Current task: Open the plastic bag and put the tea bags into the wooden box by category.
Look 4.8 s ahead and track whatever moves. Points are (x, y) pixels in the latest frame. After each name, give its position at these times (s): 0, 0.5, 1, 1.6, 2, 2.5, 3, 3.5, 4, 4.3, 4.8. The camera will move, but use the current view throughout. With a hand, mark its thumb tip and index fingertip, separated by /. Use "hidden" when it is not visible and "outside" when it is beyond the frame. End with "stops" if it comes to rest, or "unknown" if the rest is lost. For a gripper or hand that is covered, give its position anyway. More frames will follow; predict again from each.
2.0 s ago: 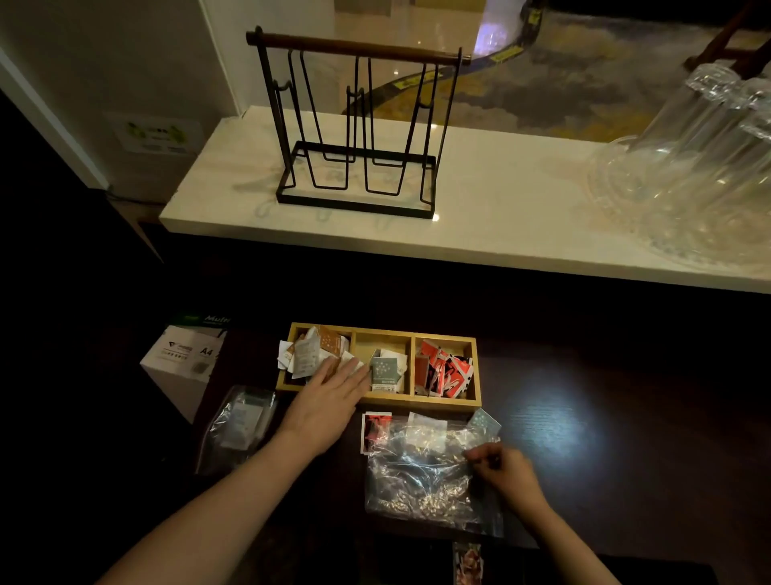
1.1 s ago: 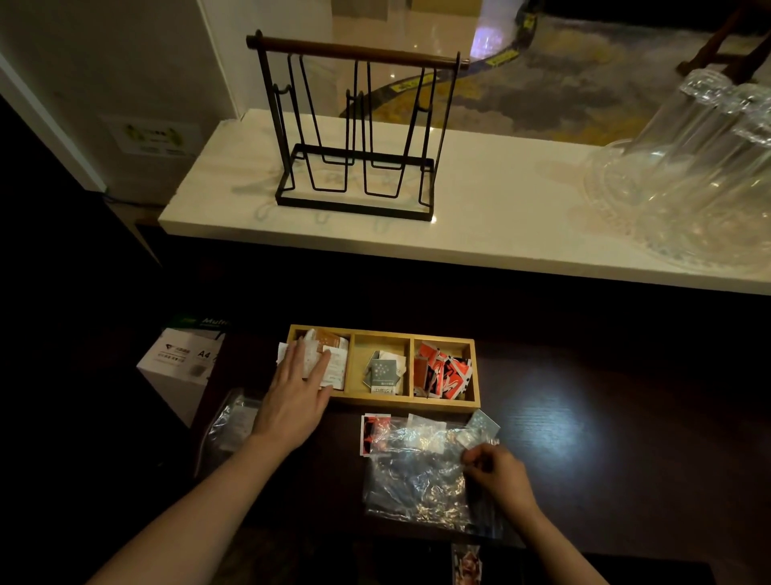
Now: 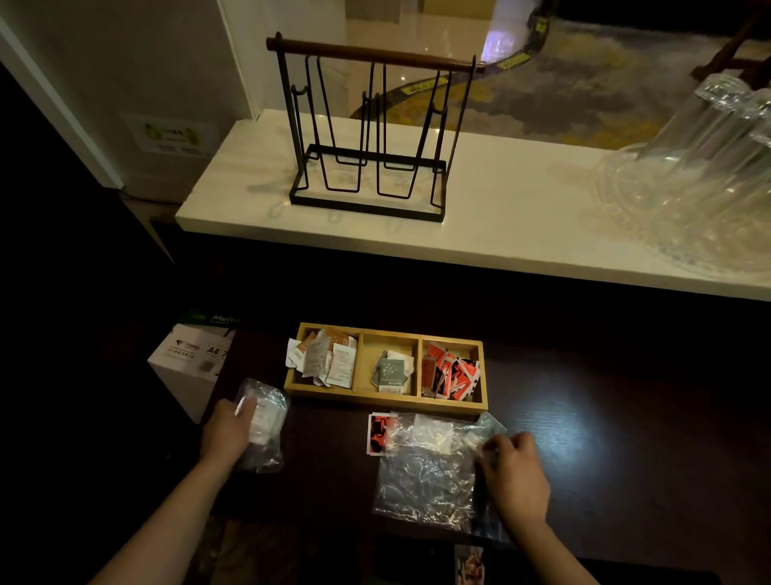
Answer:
clear zip plastic bag: (261, 425) (328, 417) (399, 429) (396, 453) (401, 451) (396, 441) (392, 443) (390, 438) (391, 431) (392, 425) (395, 404)
bunch of green and white tea bags: (265, 421) (334, 414) hidden hidden hidden hidden hidden hidden hidden hidden (398, 431)
left hand: (254, 399)/(242, 416) (335, 365)/(339, 376) (397, 394)/(399, 401) (407, 396)/(408, 406) (403, 394)/(401, 402) (391, 392)/(395, 399) (384, 390)/(391, 406) (378, 383)/(388, 400) (378, 384)/(385, 403) (381, 383)/(390, 406) (362, 370)/(366, 394)
right hand: (479, 453)/(490, 445) (422, 403)/(417, 398) (406, 405)/(401, 399) (399, 400)/(392, 387) (402, 411)/(397, 397) (392, 410)/(398, 395) (393, 404)/(393, 403) (387, 406)/(383, 414) (387, 396)/(381, 403) (385, 383)/(385, 405) (415, 369)/(410, 388)

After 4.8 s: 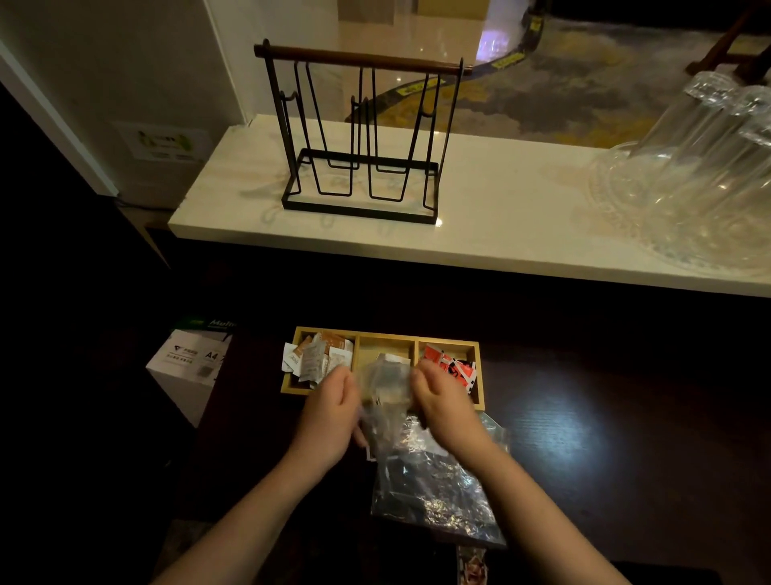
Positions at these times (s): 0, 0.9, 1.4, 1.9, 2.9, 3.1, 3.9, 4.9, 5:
clear zip plastic bag: (388, 408) (381, 401) (379, 374) (360, 367) (343, 362) (345, 358) (356, 344) (363, 339) (363, 341)
bunch of green and white tea bags: (392, 434) (376, 403) (368, 386) (329, 366) (365, 368) (372, 365) (388, 360) (389, 368) (389, 368)
left hand: (356, 374)/(360, 398) (387, 362)/(375, 383) (340, 379)/(363, 382) (295, 343)/(310, 362) (297, 324)/(294, 353) (306, 315)/(298, 345) (337, 292)/(330, 317) (342, 284)/(336, 310) (345, 288)/(337, 314)
right hand: (409, 371)/(405, 391) (375, 391)/(369, 347) (381, 351)/(386, 344) (420, 342)/(414, 331) (411, 352)/(410, 350) (413, 356)/(411, 355) stops

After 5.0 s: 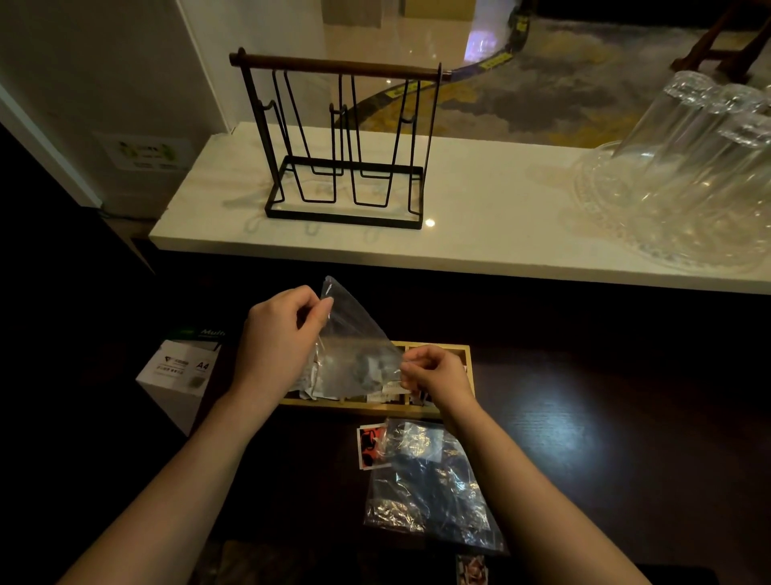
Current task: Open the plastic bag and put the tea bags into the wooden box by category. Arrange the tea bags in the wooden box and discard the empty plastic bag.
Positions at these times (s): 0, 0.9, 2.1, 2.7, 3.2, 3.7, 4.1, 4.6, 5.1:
clear zip plastic bag: (349, 350) (377, 416) (430, 502) (390, 477) (340, 469) (301, 473) (313, 481) (289, 459) (289, 459)
crinkled empty clear plastic bags: (431, 485) (431, 485) (424, 506) (380, 480) (309, 451) (239, 461) stops
grey-green tea bag with white strip: (476, 441) (476, 441) (476, 441) (476, 441) (476, 441) (476, 441) (473, 441) (468, 442) (435, 449)
left hand: (328, 298)/(321, 324) (306, 385)/(317, 393) (403, 464)/(380, 443) (359, 449)/(349, 385) (320, 412)/(336, 426) (271, 460)/(287, 433) (312, 465)/(325, 428) (407, 450)/(429, 424) (408, 455)/(422, 425)
right hand: (404, 366)/(404, 361) (445, 397)/(446, 386) (461, 480)/(472, 483) (408, 450)/(411, 436) (358, 467)/(361, 448) (487, 428)/(495, 419) (468, 440)/(489, 420) (457, 440)/(467, 434) (421, 451)/(426, 442)

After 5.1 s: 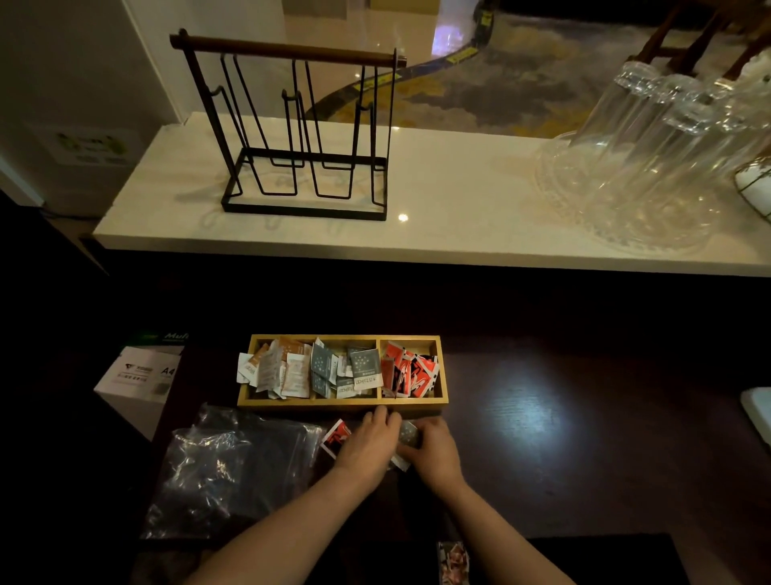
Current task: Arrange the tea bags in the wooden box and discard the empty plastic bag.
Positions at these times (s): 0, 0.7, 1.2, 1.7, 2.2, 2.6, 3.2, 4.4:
red and black tea bag: (339, 439) (351, 460) (348, 438) (345, 414) (390, 370) (423, 372) (414, 376) hidden
white tea bag: (396, 449) (393, 433) (356, 371) (360, 361) (360, 361) (363, 357) (353, 361) (346, 362)
grey-green tea bag with white strip: (407, 440) (404, 421) (353, 357) (343, 369) (343, 369) (343, 369) hidden hidden
bunch of green and white tea bags: (342, 369) (342, 369) (342, 369) (342, 369) (342, 369) (342, 369) (329, 357) (317, 369)
left hand: (382, 448)/(395, 418) (334, 454)/(361, 425) (344, 486)/(359, 457) (349, 406)/(349, 390) (361, 385)/(362, 381) (367, 404)/(389, 372) (349, 413)/(353, 385) (258, 377)/(246, 347)
right hand: (395, 444)/(400, 434) (392, 424)/(396, 417) (352, 362)/(358, 341) (384, 342)/(377, 335) (393, 371)/(395, 371) (440, 351)/(442, 348) (432, 368)/(433, 354) (399, 374)/(393, 371)

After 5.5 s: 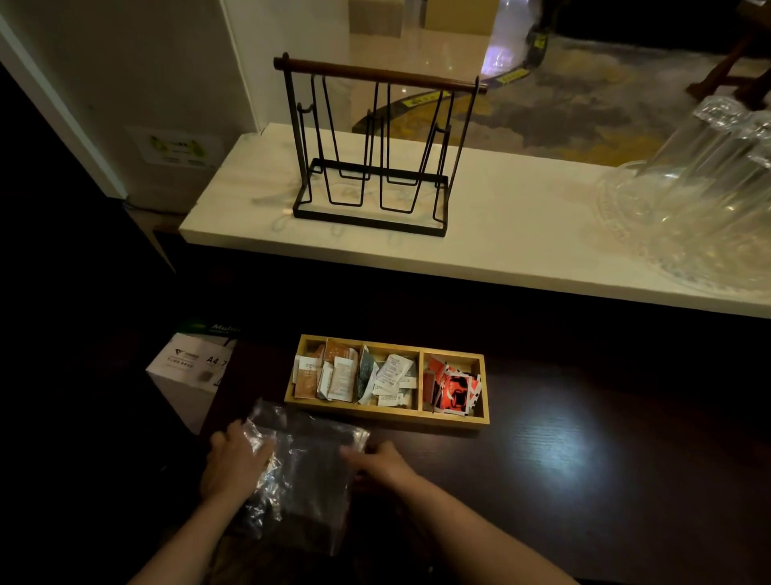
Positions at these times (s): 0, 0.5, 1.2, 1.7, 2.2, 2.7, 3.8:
clear zip plastic bag: (307, 480) (316, 478) (355, 420) (366, 416) (380, 429) (366, 367) (604, 554)
crinkled empty clear plastic bags: (277, 475) (311, 481) (356, 414) (365, 409) (378, 420) (364, 365) (566, 543)
left hand: (273, 439)/(238, 425) (301, 426)/(303, 416) (267, 346)/(305, 366) (327, 411)/(347, 381) (355, 416)/(365, 408) (357, 404)/(363, 386) (511, 499)/(532, 498)
right hand: (338, 452)/(349, 449) (376, 436)/(390, 413) (381, 412)/(377, 408) (399, 396)/(389, 386) (431, 394)/(415, 411) (354, 413)/(347, 404) (525, 557)/(515, 550)

